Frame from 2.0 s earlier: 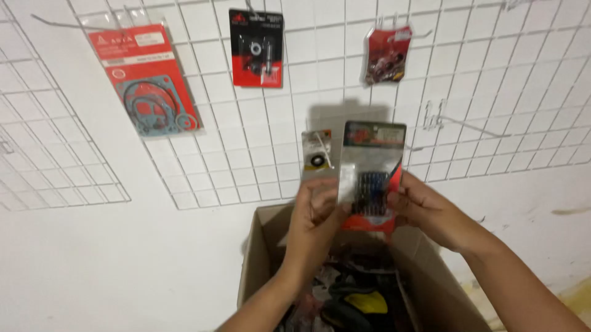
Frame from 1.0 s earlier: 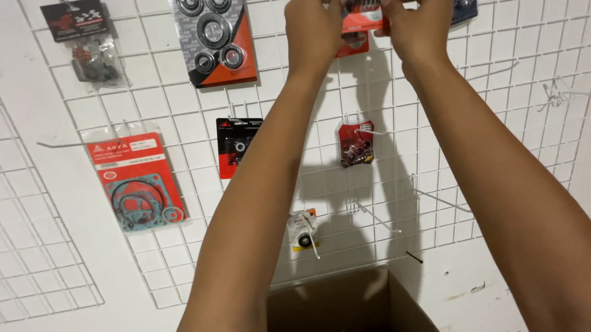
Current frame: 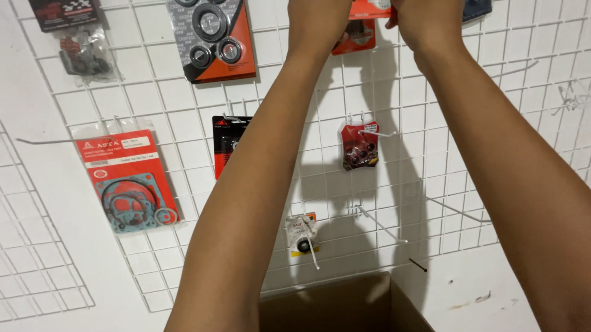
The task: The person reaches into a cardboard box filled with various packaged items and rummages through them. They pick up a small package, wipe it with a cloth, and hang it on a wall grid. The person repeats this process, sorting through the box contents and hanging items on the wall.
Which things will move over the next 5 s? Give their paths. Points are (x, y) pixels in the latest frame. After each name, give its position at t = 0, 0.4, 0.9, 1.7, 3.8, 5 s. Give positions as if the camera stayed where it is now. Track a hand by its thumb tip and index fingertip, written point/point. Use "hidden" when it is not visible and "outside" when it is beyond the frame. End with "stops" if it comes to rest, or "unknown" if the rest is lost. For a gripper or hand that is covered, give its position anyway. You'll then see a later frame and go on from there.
red and black blister pack of springs: (370, 6) (371, 19) (366, 33) hidden hidden hidden
grey and yellow cloth: hidden hidden hidden hidden outside (314, 291)
left hand: (328, 33)/(329, 27) (338, 29)/(339, 21) (338, 37)/(339, 30) (344, 66)/(342, 60) outside (292, 323)/(298, 297)
right hand: outside/(392, 5) (400, 20)/(400, 20) (395, 32)/(389, 34) (388, 52)/(390, 55) outside (347, 296)/(331, 263)

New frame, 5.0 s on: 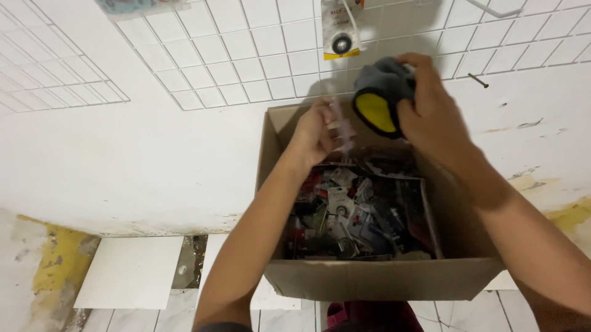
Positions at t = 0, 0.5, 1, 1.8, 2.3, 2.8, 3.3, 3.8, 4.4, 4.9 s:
grey and yellow cloth: (382, 96) (363, 115) (370, 111) (360, 148) (372, 134) (363, 125) (361, 132) (368, 128) (376, 120) (378, 125)
clear packet of small parts with red card: (339, 124) (338, 139) (346, 140) (347, 149) (350, 152) (347, 146) (348, 147) (349, 148) (354, 131) (359, 113)
left hand: (330, 122)/(337, 96) (330, 104)/(347, 116) (338, 100)/(349, 110) (334, 121)/(359, 120) (343, 121)/(359, 126) (344, 108)/(360, 121) (339, 109)/(360, 120) (338, 118)/(342, 119) (347, 123)/(367, 133) (354, 115)/(368, 108)
right hand: (409, 103)/(400, 58) (364, 127)/(363, 109) (376, 134)/(373, 125) (352, 158)/(367, 149) (361, 142)/(374, 137) (359, 130)/(366, 118) (353, 142)/(360, 126) (360, 136)/(368, 124) (361, 129)/(370, 115) (362, 134)/(372, 119)

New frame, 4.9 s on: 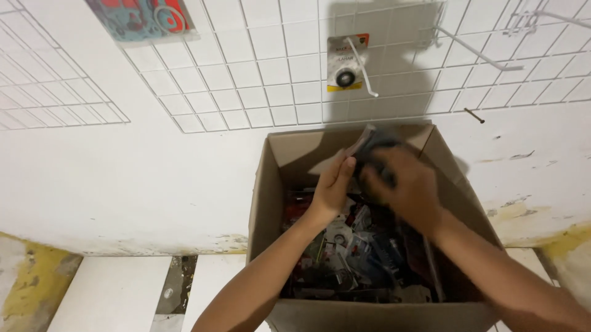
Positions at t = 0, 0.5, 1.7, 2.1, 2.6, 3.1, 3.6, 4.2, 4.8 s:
grey and yellow cloth: (377, 161) (389, 143) (377, 170) (376, 168) (393, 160) (401, 157) (387, 170) (404, 141) (364, 172)
clear packet of small parts with red card: (358, 149) (361, 162) (336, 168) (336, 165) (351, 162) (357, 159) (346, 150) (355, 149) (347, 142)
left hand: (353, 152)/(367, 143) (351, 158)/(363, 152) (323, 133)/(331, 141) (318, 130)/(324, 141) (343, 141)/(345, 149) (351, 142)/(351, 139) (340, 135)/(344, 143) (347, 148)/(349, 142) (335, 146)/(336, 133)
right hand: (361, 169)/(371, 155) (383, 143)/(391, 131) (370, 159)/(359, 156) (370, 158)/(359, 154) (386, 140)/(385, 142) (407, 129)/(396, 138) (394, 145)/(381, 146) (400, 133)/(410, 123) (359, 175)/(370, 159)

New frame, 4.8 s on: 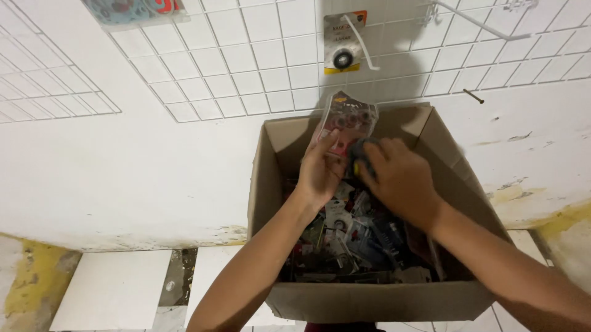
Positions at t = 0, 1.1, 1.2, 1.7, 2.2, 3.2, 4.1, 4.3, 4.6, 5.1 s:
grey and yellow cloth: (362, 159) (402, 130) (387, 131) (364, 144) (363, 140) (367, 153) (363, 163) (363, 165) (364, 162) (359, 153)
clear packet of small parts with red card: (344, 129) (350, 131) (355, 137) (352, 158) (349, 156) (338, 152) (337, 171) (336, 170) (339, 174) (352, 138)
left hand: (332, 134)/(333, 120) (329, 117)/(341, 111) (339, 122)/(350, 116) (345, 134)/(348, 131) (346, 121)/(351, 118) (322, 127)/(336, 136) (331, 138)/(345, 147) (330, 138)/(344, 144) (342, 144)/(352, 154) (338, 122)/(362, 133)
right hand: (357, 162)/(368, 145) (402, 122)/(408, 105) (386, 137)/(383, 116) (374, 159)/(355, 135) (369, 160)/(360, 140) (358, 163)/(365, 146) (348, 174)/(360, 152) (351, 171)/(360, 151) (349, 171)/(359, 150) (356, 165)/(350, 147)

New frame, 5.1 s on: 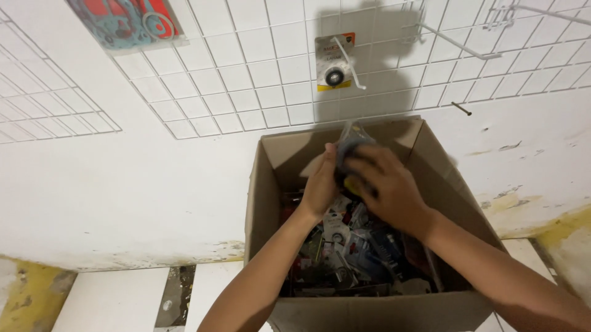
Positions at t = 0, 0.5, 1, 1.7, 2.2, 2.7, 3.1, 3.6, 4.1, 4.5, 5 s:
grey and yellow cloth: (354, 166) (371, 153) (397, 159) (388, 168) (378, 174) (383, 169) (387, 159) (385, 164) (395, 156) (358, 179) (355, 178)
clear packet of small parts with red card: (347, 152) (361, 172) (358, 168) (345, 159) (340, 160) (331, 148) (342, 152) (349, 159) (367, 149) (337, 168) (342, 170)
left hand: (333, 137)/(357, 147) (353, 158)/(357, 149) (353, 181)/(360, 159) (335, 139)/(337, 128) (328, 135)/(339, 131) (306, 125)/(321, 131) (316, 138)/(324, 132) (327, 137)/(334, 139) (378, 163)/(355, 127) (336, 141)/(358, 132) (335, 147)/(368, 157)
right hand: (351, 177)/(346, 160) (383, 157)/(372, 136) (379, 148)/(382, 132) (384, 152)/(376, 139) (375, 154)/(372, 143) (357, 165)/(364, 147) (369, 148)/(380, 137) (387, 139)/(378, 133) (401, 130)/(389, 126) (359, 176)/(354, 154) (359, 180)/(351, 162)

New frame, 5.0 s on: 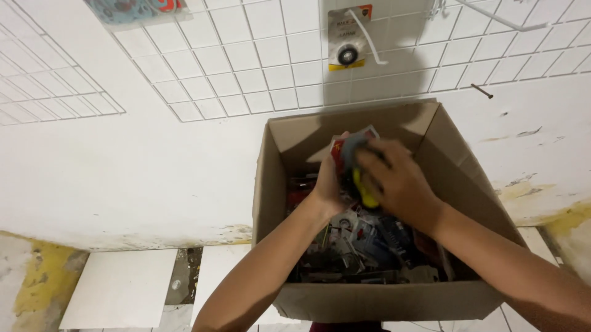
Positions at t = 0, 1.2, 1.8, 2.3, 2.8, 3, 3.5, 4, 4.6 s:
grey and yellow cloth: (361, 169) (345, 189) (368, 166) (339, 192) (360, 170) (346, 205) (364, 173) (362, 178) (364, 164)
clear packet of small parts with red card: (347, 160) (347, 162) (350, 167) (343, 166) (344, 178) (356, 170) (347, 178) (350, 167) (351, 180)
left hand: (341, 136)/(375, 147) (330, 126)/(358, 138) (337, 130)/(367, 149) (353, 138)/(366, 149) (352, 150)/(362, 157) (347, 146)/(360, 153) (336, 143)/(352, 153) (342, 141)/(355, 155) (337, 157)/(353, 169)
right hand: (364, 170)/(357, 152) (352, 198)/(335, 194) (366, 171)/(360, 159) (343, 203)/(340, 200) (360, 179)/(355, 167) (349, 216)/(344, 212) (359, 179)/(362, 165) (362, 191)/(362, 174) (381, 176)/(363, 157)

